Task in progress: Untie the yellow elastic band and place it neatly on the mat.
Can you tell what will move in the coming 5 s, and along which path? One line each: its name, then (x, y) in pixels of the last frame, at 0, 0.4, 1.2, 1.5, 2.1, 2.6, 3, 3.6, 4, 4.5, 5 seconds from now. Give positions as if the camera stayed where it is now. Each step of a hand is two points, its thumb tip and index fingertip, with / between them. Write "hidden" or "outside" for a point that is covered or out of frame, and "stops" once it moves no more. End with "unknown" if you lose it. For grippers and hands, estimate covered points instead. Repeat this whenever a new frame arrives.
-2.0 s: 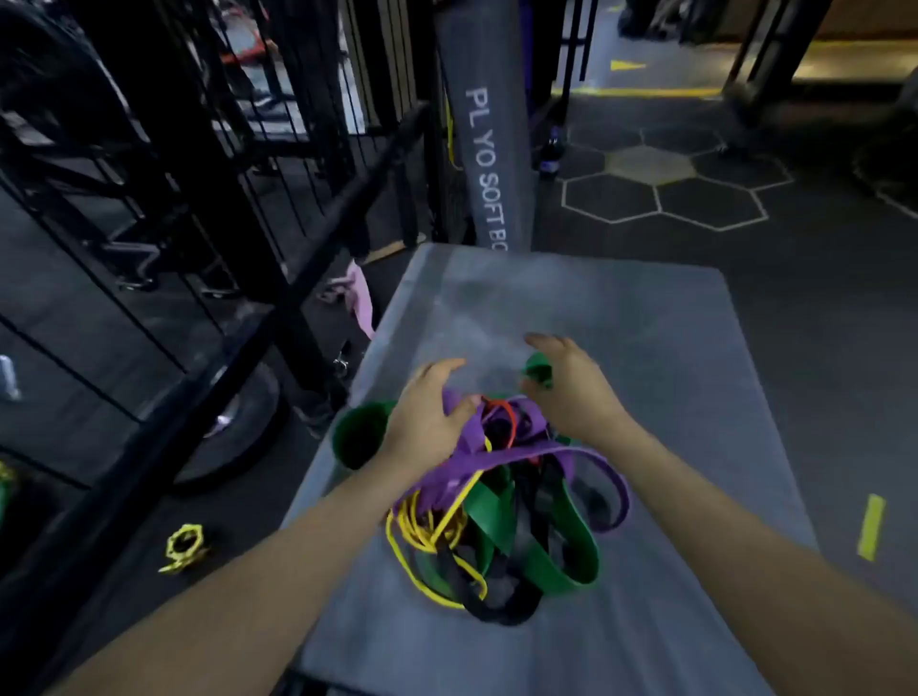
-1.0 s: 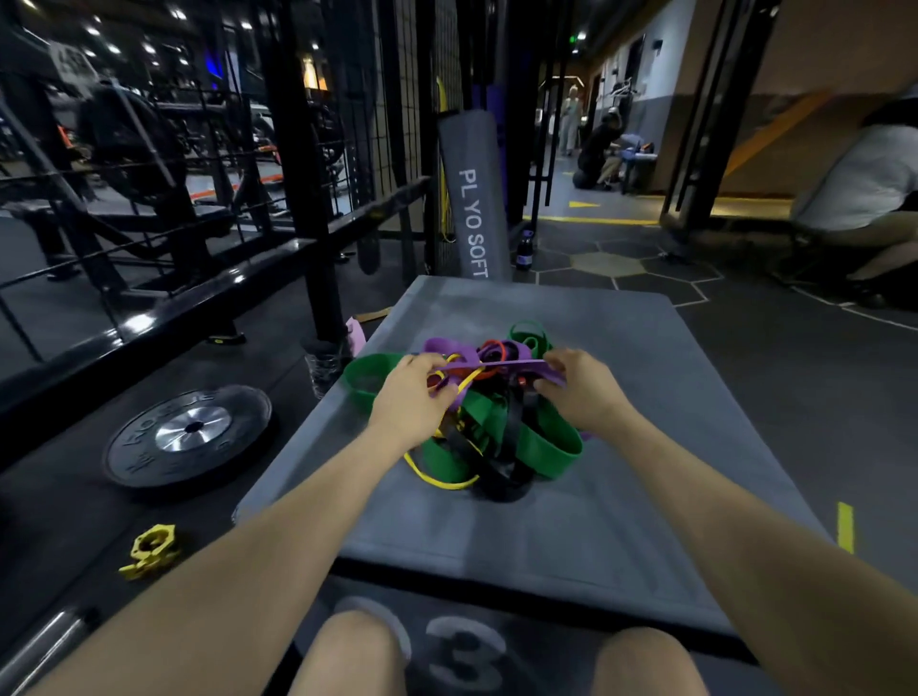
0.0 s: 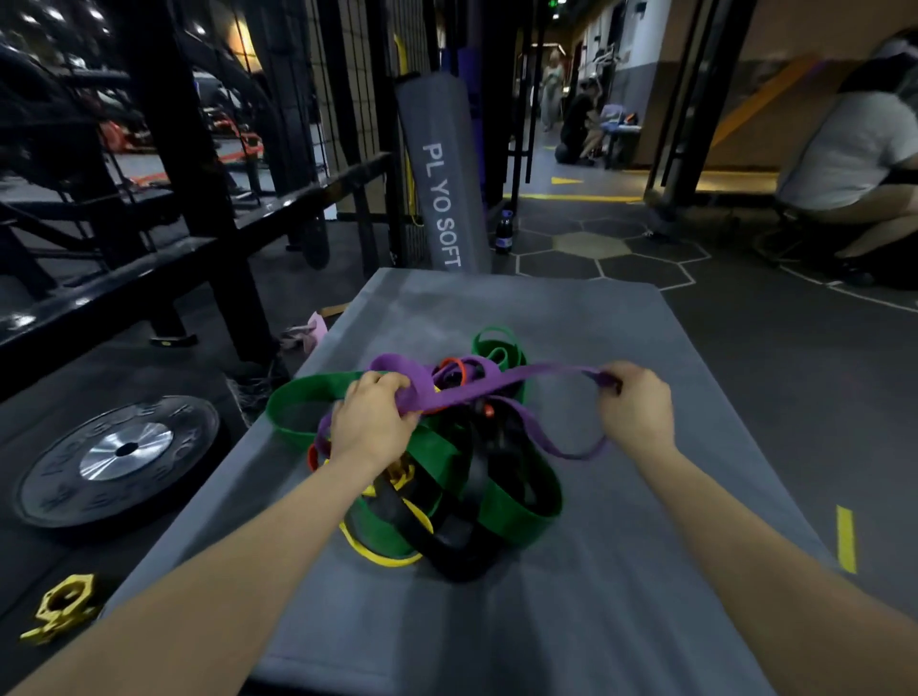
yellow elastic band: (387, 502) (387, 502) (387, 502) (387, 502) (387, 502) (394, 471) (383, 470) (380, 459) (335, 443) (350, 436) (336, 450)
purple elastic band: (480, 385) (481, 366) (288, 474) (325, 483) (387, 449) stops
green elastic band: (466, 474) (466, 474) (466, 474) (466, 474) (440, 479) (429, 488) stops
red elastic band: (450, 373) (450, 373) (450, 373) (450, 373) (374, 401) (414, 387) (414, 387) (414, 387) (414, 387) (380, 382) (369, 391)
left hand: (414, 409)/(406, 378) (496, 409)/(449, 350) (258, 469)/(252, 485) (279, 483)/(270, 493) (326, 380)/(319, 370) (364, 472)/(339, 473) (386, 358)/(370, 301) (423, 368)/(427, 372) (272, 347)/(287, 345) (275, 347)/(268, 330) (244, 378)/(247, 385)
right hand: (616, 386)/(599, 376) (518, 324)/(526, 304) (400, 447)/(394, 420) (451, 478)/(442, 477) (389, 415)/(399, 401) (411, 412)/(421, 412) (464, 356)/(449, 336) (402, 339)/(397, 320) (390, 373)/(417, 363) (440, 399)/(449, 401) (416, 397)/(451, 355)

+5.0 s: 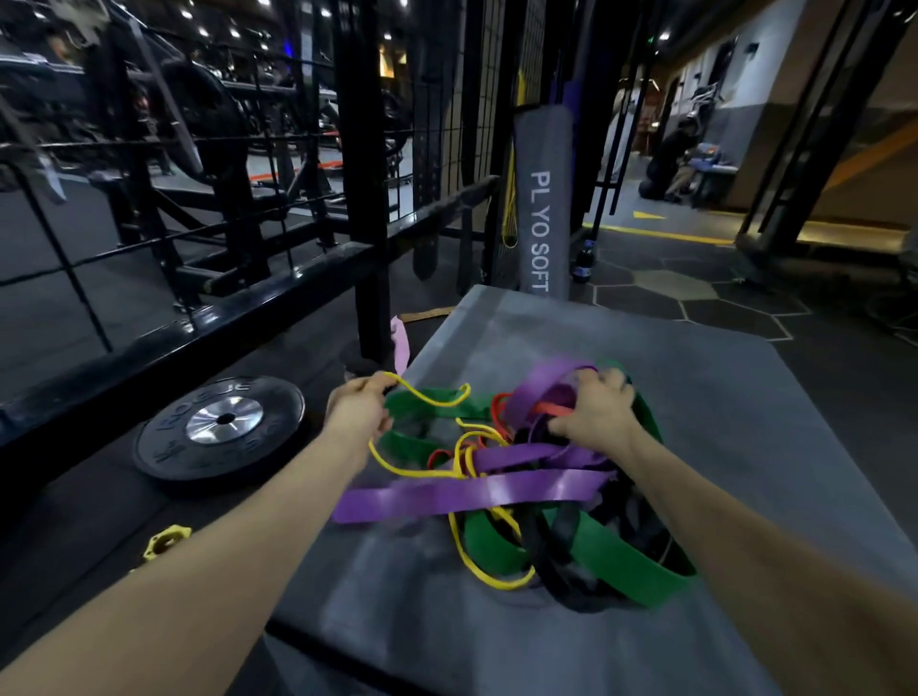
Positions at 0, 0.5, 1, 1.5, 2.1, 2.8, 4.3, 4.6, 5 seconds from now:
yellow elastic band: (459, 459) (442, 458) (467, 449) (489, 487) (480, 509) (546, 382) (436, 467) (452, 465) (429, 469)
purple elastic band: (516, 466) (539, 506) stops
green elastic band: (588, 538) (588, 538) (510, 433) (589, 525) stops
left hand: (388, 377)/(392, 385) (363, 410)/(365, 410) (348, 367)/(343, 340) (393, 393)/(389, 354) (399, 422)/(396, 382) (423, 377)/(403, 348) (405, 340)/(410, 348) (466, 357)/(469, 367) (425, 349)/(449, 351)
right hand: (547, 422)/(582, 384) (429, 433)/(433, 429) (505, 378)/(510, 373) (556, 413)/(552, 406) (514, 489)/(506, 471) (575, 282)/(575, 326) (488, 419)/(489, 416) (473, 353)/(469, 350) (438, 383)/(436, 379)

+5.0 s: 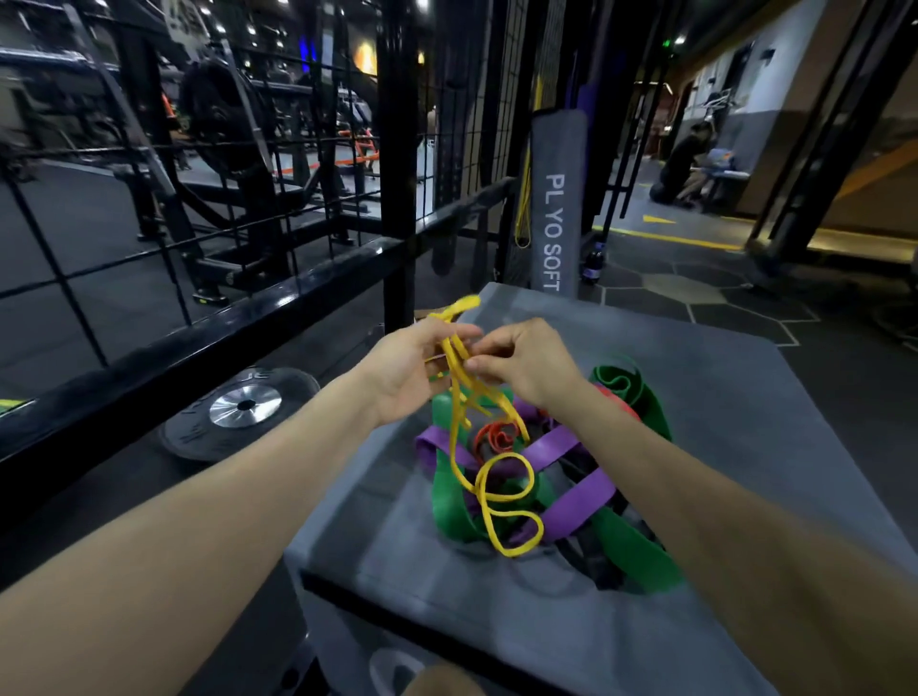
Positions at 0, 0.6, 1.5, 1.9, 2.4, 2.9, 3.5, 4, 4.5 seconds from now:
yellow elastic band: (476, 423) (448, 394) (527, 361) (557, 403) (583, 434) (541, 401) (585, 329) (579, 340) (639, 294)
left hand: (458, 333)/(480, 335) (400, 295)/(417, 307) (525, 309)/(529, 316) (527, 339)/(494, 335) (688, 315)/(710, 359) (539, 330)/(556, 338) (602, 136)/(618, 144) (490, 299)/(485, 313) (618, 368)/(618, 372)
right hand: (469, 364)/(466, 361) (512, 394)/(519, 408) (705, 170)/(691, 172) (756, 154)/(742, 146) (810, 177)/(780, 170) (760, 313)/(743, 306) (542, 334)/(573, 332) (616, 318)/(644, 337) (665, 224)/(671, 252)

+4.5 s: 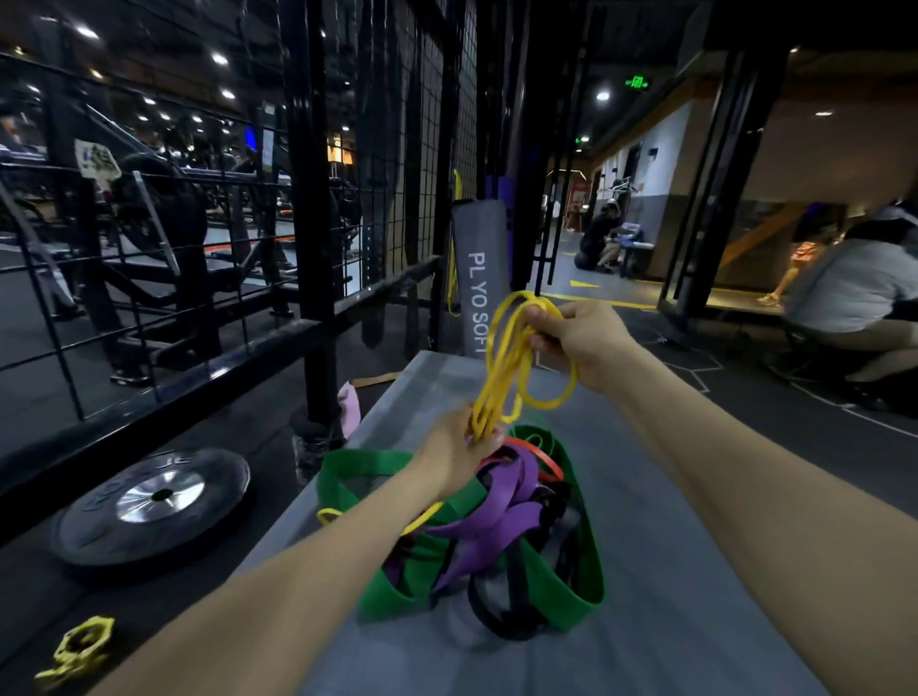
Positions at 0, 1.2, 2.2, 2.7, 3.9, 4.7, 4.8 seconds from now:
yellow elastic band: (509, 366) (416, 396) (363, 405) (382, 443) (361, 472) (372, 515) (372, 518)
green elastic band: (466, 524) (466, 524) (409, 475) (473, 427) (446, 490) (503, 483) (507, 486)
left hand: (501, 430)/(499, 434) (367, 347)/(379, 373) (390, 404)/(386, 415) (377, 409)/(365, 422) (373, 440)/(373, 448) (337, 464)/(343, 493) (334, 474)/(338, 502)
right hand: (522, 309)/(527, 332) (425, 385)/(433, 405) (411, 438)/(447, 450) (518, 403)/(512, 409) (422, 477)/(422, 474) (595, 471)/(603, 488) (603, 477)/(606, 498)

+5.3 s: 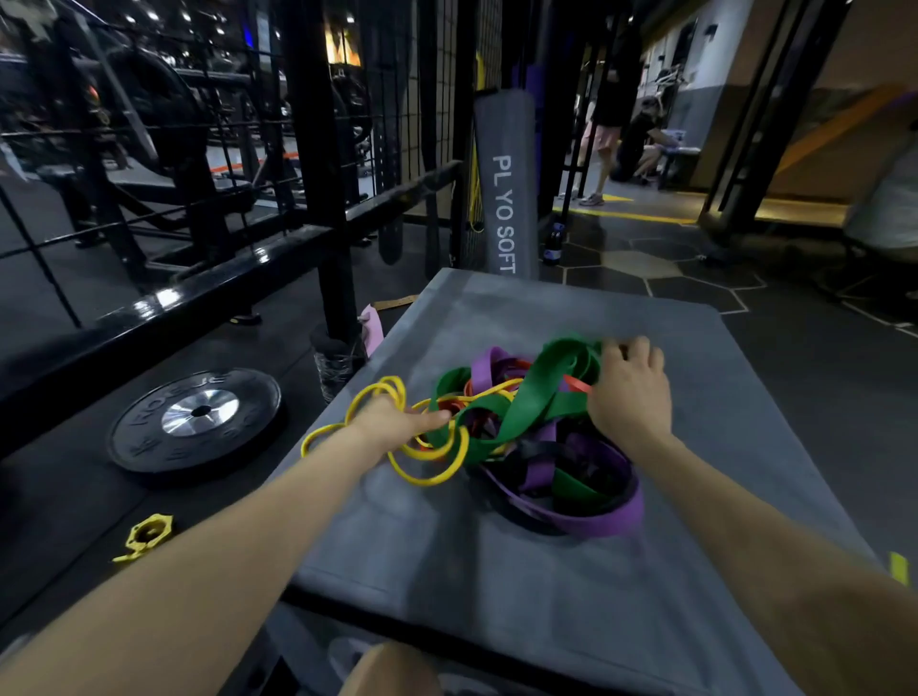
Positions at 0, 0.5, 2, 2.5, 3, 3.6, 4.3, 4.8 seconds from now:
yellow elastic band: (409, 435) (418, 434) (448, 335) (356, 346) (369, 372) (607, 245) (734, 290) (679, 377)
green elastic band: (538, 395) (523, 402) (500, 407) stops
left hand: (462, 418)/(420, 424) (459, 415)/(439, 423) (482, 286)/(489, 290) (379, 241)/(377, 251) (391, 301)/(376, 312) (680, 148)/(681, 167) (763, 263)/(771, 275) (706, 367)/(657, 380)
right hand: (611, 386)/(615, 359) (555, 395)/(558, 376) (475, 211)/(466, 214) (345, 401)/(359, 362) (398, 331)/(409, 339) (706, 239)/(742, 261) (777, 298)/(771, 308) (739, 388)/(735, 393)

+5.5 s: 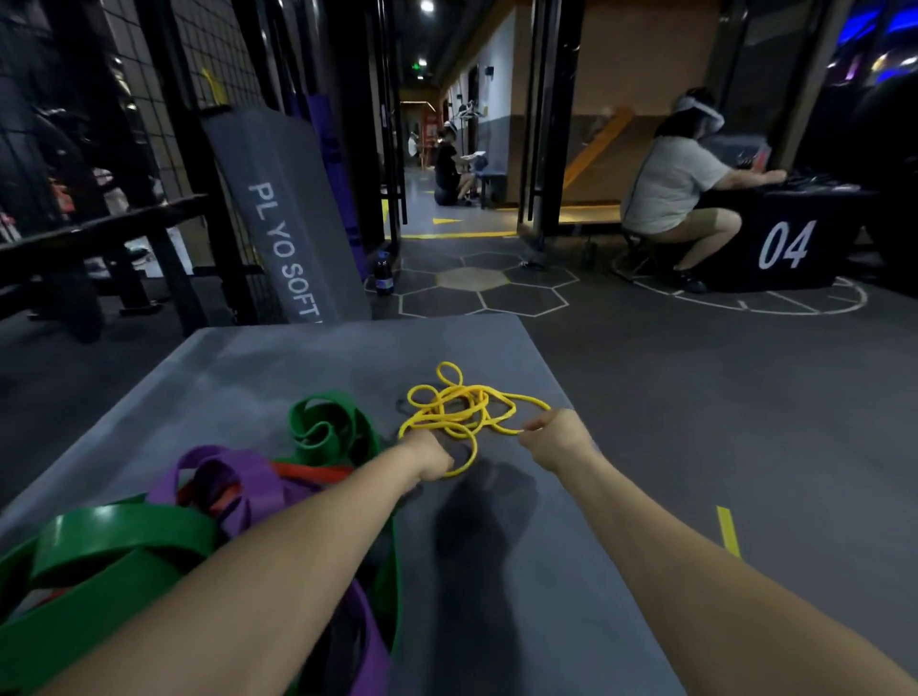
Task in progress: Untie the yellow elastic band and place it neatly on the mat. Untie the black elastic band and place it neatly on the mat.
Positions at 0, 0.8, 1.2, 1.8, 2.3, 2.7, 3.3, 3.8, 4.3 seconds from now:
yellow elastic band: (462, 410) (434, 443) stops
black elastic band: (337, 646) (337, 646) (264, 641) (199, 677) outside (174, 694) (25, 686) (188, 638) (303, 604)
purple elastic band: (251, 502) (251, 502) (251, 502) (244, 603) (161, 567) (112, 529) (107, 591) outside (126, 672)
left hand: (449, 456)/(439, 447) (257, 520)/(273, 493) (165, 695)/(153, 675) outside/(79, 693) outside/(65, 619) outside outside (90, 637)/(120, 575) (212, 540)/(165, 541)
right hand: (528, 435)/(521, 441) (387, 511)/(392, 513) (290, 601)/(302, 625) (338, 676)/(376, 658) (100, 533)/(100, 624) outside/(209, 577) (191, 378)/(173, 381) (272, 448)/(287, 467) (465, 453)/(438, 470)

